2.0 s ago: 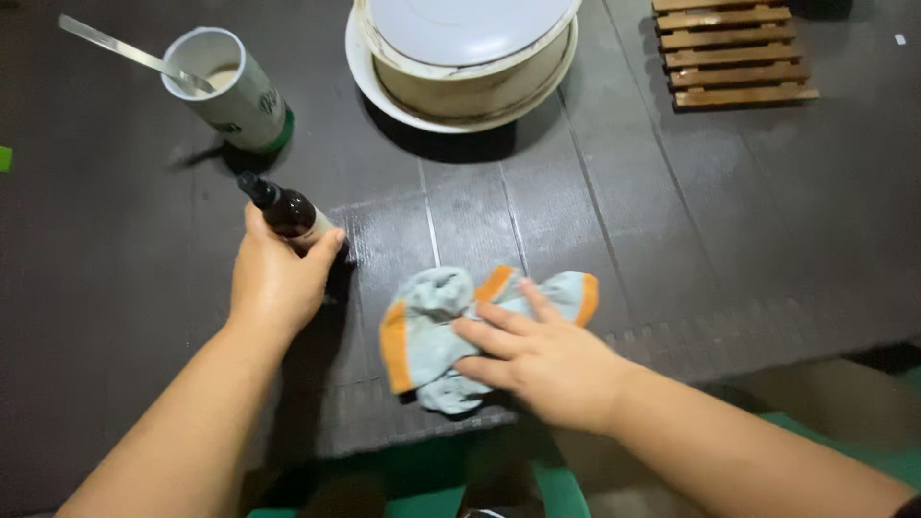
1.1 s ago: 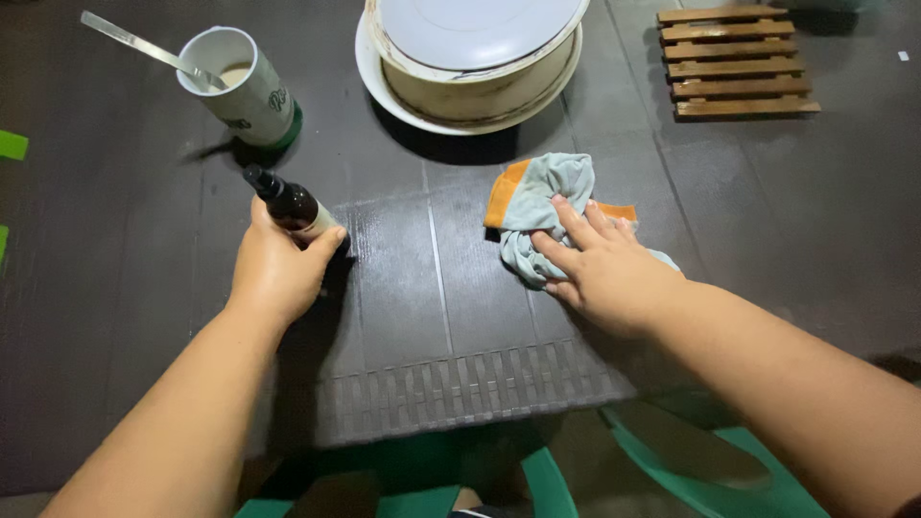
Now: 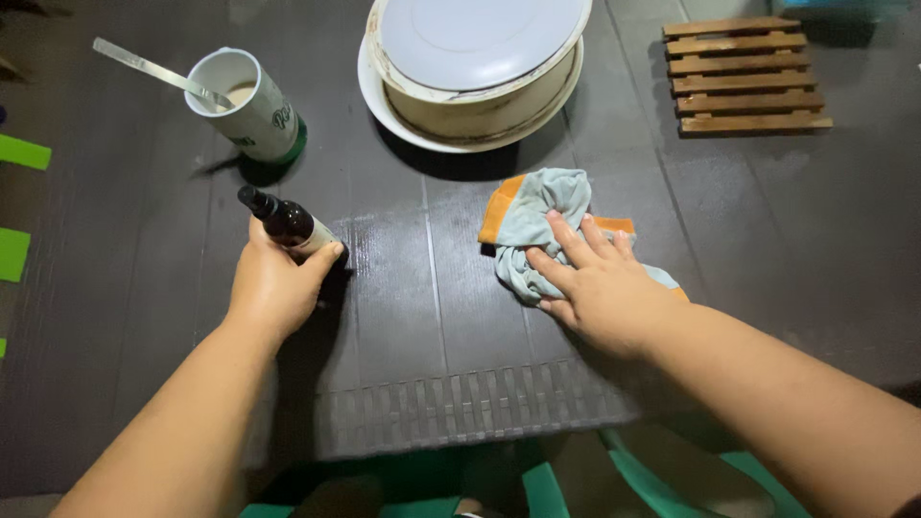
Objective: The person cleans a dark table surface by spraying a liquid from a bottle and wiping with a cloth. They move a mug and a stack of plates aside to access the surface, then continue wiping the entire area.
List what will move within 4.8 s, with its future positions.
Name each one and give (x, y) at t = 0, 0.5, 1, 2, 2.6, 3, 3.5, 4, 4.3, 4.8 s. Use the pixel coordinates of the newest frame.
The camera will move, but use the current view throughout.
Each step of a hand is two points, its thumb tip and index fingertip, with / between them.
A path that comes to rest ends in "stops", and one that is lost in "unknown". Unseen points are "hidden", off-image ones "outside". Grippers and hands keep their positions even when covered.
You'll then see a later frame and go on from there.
light blue cloth with orange trim: (557, 240) (555, 240) (555, 241) (551, 242) (554, 239) (554, 240) (551, 239) (551, 239) (554, 233) (515, 336)
right hand: (543, 308)/(526, 253) (543, 310)/(526, 253) (543, 312)/(526, 255) (540, 310)/(523, 252) (543, 308)/(526, 251) (542, 308)/(525, 251) (540, 307)/(523, 248) (539, 308)/(524, 250) (542, 302)/(531, 248) (570, 402)/(506, 364)

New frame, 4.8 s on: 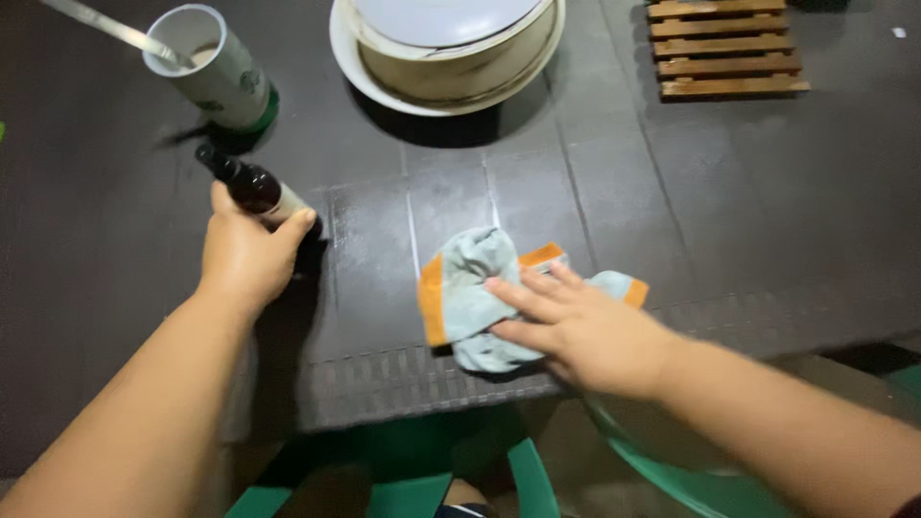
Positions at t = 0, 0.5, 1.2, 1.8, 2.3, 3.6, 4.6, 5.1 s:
dark brown spray bottle: (260, 194) (269, 201) (205, 246) (206, 244) (222, 254) (229, 251) stops
light blue cloth with orange trim: (501, 299) (514, 236) (452, 305) (460, 297) (489, 212) (455, 254) stops
left hand: (312, 211)/(252, 184) (308, 226)/(259, 199) (256, 261)/(197, 240) (256, 263)/(194, 244) (266, 279)/(208, 251) (274, 274)/(212, 256) stops
right hand: (554, 364)/(491, 327) (516, 312)/(479, 254) (487, 367)/(442, 338) (487, 364)/(443, 321) (500, 272)/(487, 231) (450, 334)/(440, 275) (444, 358)/(439, 273) (442, 360)/(442, 269)

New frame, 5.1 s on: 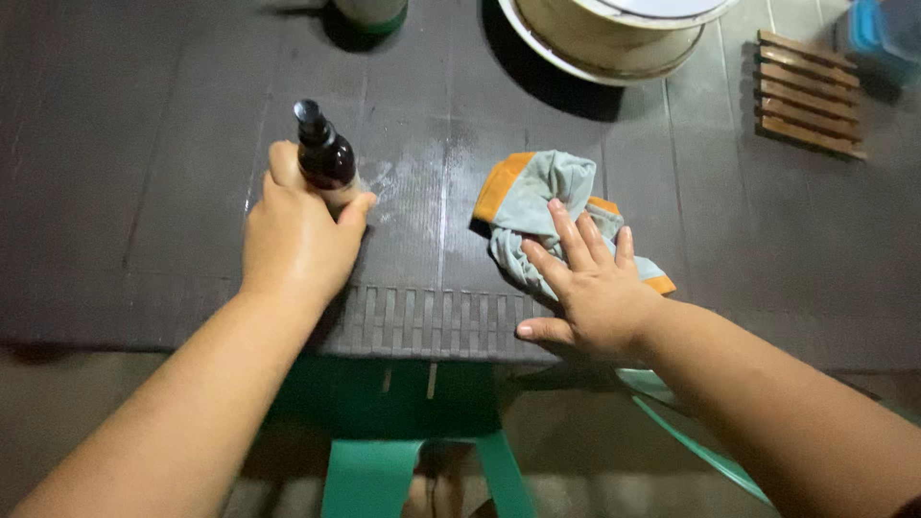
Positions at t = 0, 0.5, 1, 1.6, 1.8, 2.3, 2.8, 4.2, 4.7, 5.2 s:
dark brown spray bottle: (330, 165) (330, 168) (336, 161) (335, 166) (329, 164) (330, 164) (331, 169) (248, 178) (217, 171) (235, 177)
light blue cloth with orange trim: (554, 226) (552, 228) (551, 225) (550, 226) (548, 226) (548, 227) (549, 228) (387, 280) (411, 250) (437, 198)
left hand: (368, 202)/(303, 164) (371, 203)/(303, 164) (371, 198)/(308, 160) (374, 201)/(309, 164) (371, 203)/(305, 165) (369, 206)/(304, 166) (372, 205)/(308, 166) (285, 212)/(233, 169) (255, 202)/(202, 152) (266, 210)/(217, 162)
right hand: (520, 334)/(526, 244) (521, 335)/(524, 244) (519, 334)/(525, 243) (519, 337)/(524, 244) (519, 338)/(521, 244) (514, 339)/(519, 245) (518, 335)/(524, 245) (351, 360)/(347, 302) (375, 321)/(375, 267) (387, 257)/(397, 208)

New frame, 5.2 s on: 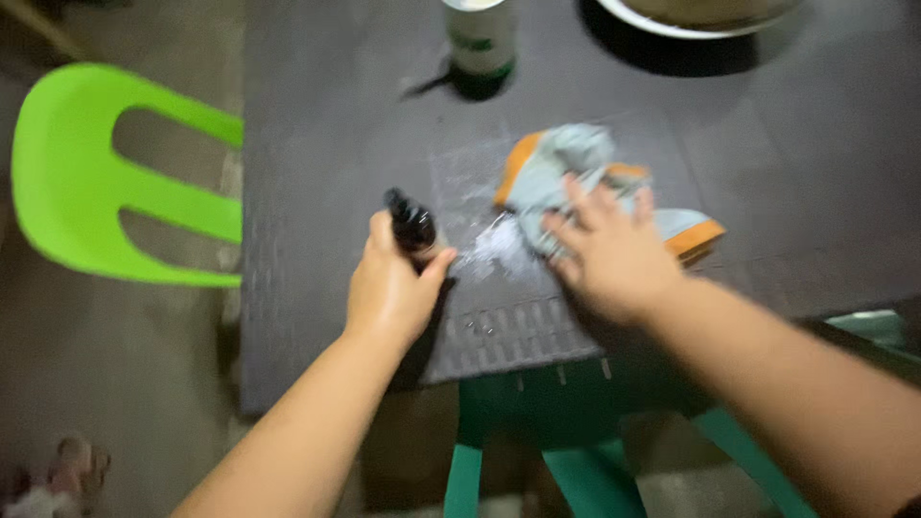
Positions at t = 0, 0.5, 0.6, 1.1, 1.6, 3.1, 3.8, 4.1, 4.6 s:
dark brown spray bottle: (417, 233) (420, 225) (421, 226) (418, 223) (413, 224) (390, 206) stops
light blue cloth with orange trim: (581, 194) (563, 225) (566, 223) (597, 227) (537, 283) (502, 244) (510, 261) stops
left hand: (449, 254)/(399, 226) (451, 245)/(399, 212) (452, 248)/(403, 217) (445, 247)/(402, 212) (437, 243)/(399, 212) (419, 231)/(378, 190) stops
right hand: (556, 264)/(547, 216) (540, 294)/(529, 243) (539, 290)/(529, 239) (572, 291)/(564, 241) (559, 354)/(518, 312) (470, 312)/(470, 270) (632, 327)/(651, 269) (676, 281)/(704, 223) (635, 265)/(665, 202)

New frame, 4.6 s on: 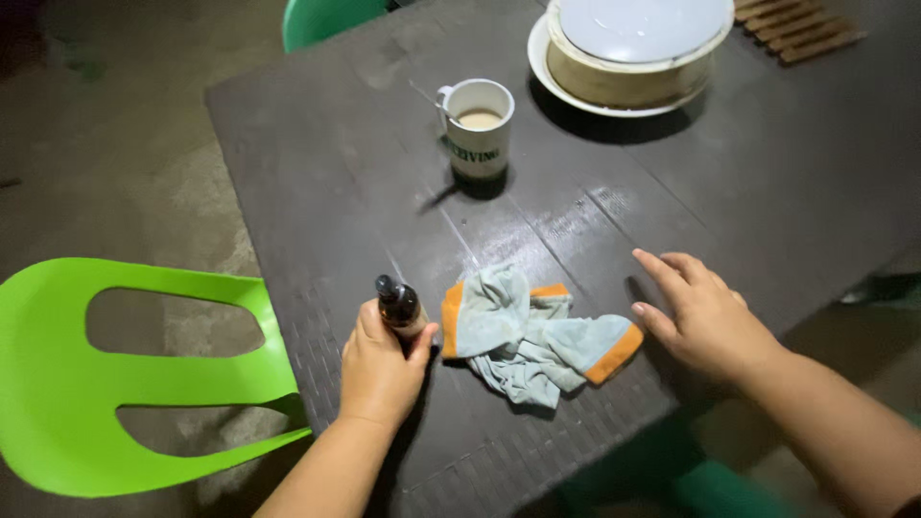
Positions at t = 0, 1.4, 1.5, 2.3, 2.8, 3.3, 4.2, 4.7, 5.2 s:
dark brown spray bottle: (401, 309) (408, 311) (410, 310) (413, 299) (398, 276) (402, 257) (379, 237) (353, 236) (369, 229)
light blue cloth with orange trim: (527, 335) (523, 332) (526, 333) (540, 224) (459, 365) (523, 277) (480, 299) (482, 330) (477, 332)
left hand: (434, 327)/(386, 302) (434, 325)/(398, 307) (437, 322)/(399, 306) (443, 305)/(410, 285) (432, 281)/(400, 270) (432, 266)/(402, 256) (407, 236)/(381, 238) (374, 227)/(336, 218) (388, 222)/(336, 151)
right hand: (638, 310)/(640, 252) (507, 366)/(470, 313) (507, 346)/(479, 306) (504, 256)/(515, 193) (439, 409)/(417, 377) (537, 310)/(496, 271) (459, 343)/(447, 287) (470, 382)/(449, 326) (475, 382)/(445, 326)

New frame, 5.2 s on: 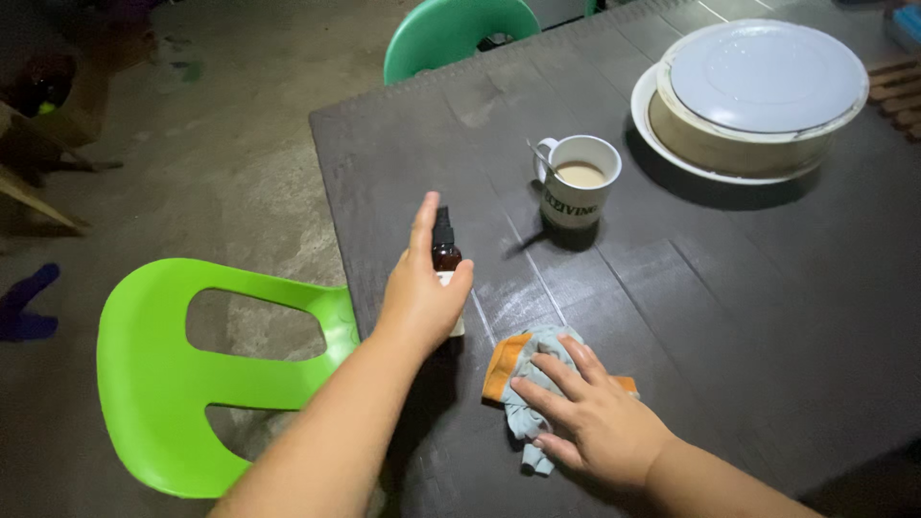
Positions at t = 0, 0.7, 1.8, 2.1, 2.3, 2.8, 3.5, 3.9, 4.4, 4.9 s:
dark brown spray bottle: (448, 270) (392, 248) (415, 264) (403, 222) (395, 193) (386, 191) (420, 148) (393, 187) (375, 214) (410, 222)
light blue cloth with orange trim: (544, 390) (541, 395) (541, 395) (542, 394) (545, 394) (542, 393) (542, 392) (541, 390) (539, 395) (516, 423)
left hand: (467, 266)/(426, 190) (406, 235)/(369, 173) (431, 245)/(405, 190) (424, 228)/(407, 163) (402, 210)/(374, 153) (391, 207)/(369, 155) (426, 149)/(403, 86) (399, 194)/(367, 143) (381, 220)/(350, 173) (429, 225)/(395, 160)
right hand: (537, 445)/(511, 378) (537, 448)/(510, 384) (541, 448)/(510, 384) (544, 447)/(510, 383) (543, 448)/(512, 384) (541, 448)/(514, 386) (540, 447)/(514, 386) (539, 447)/(513, 386) (539, 451)/(512, 388) (526, 490)/(492, 429)

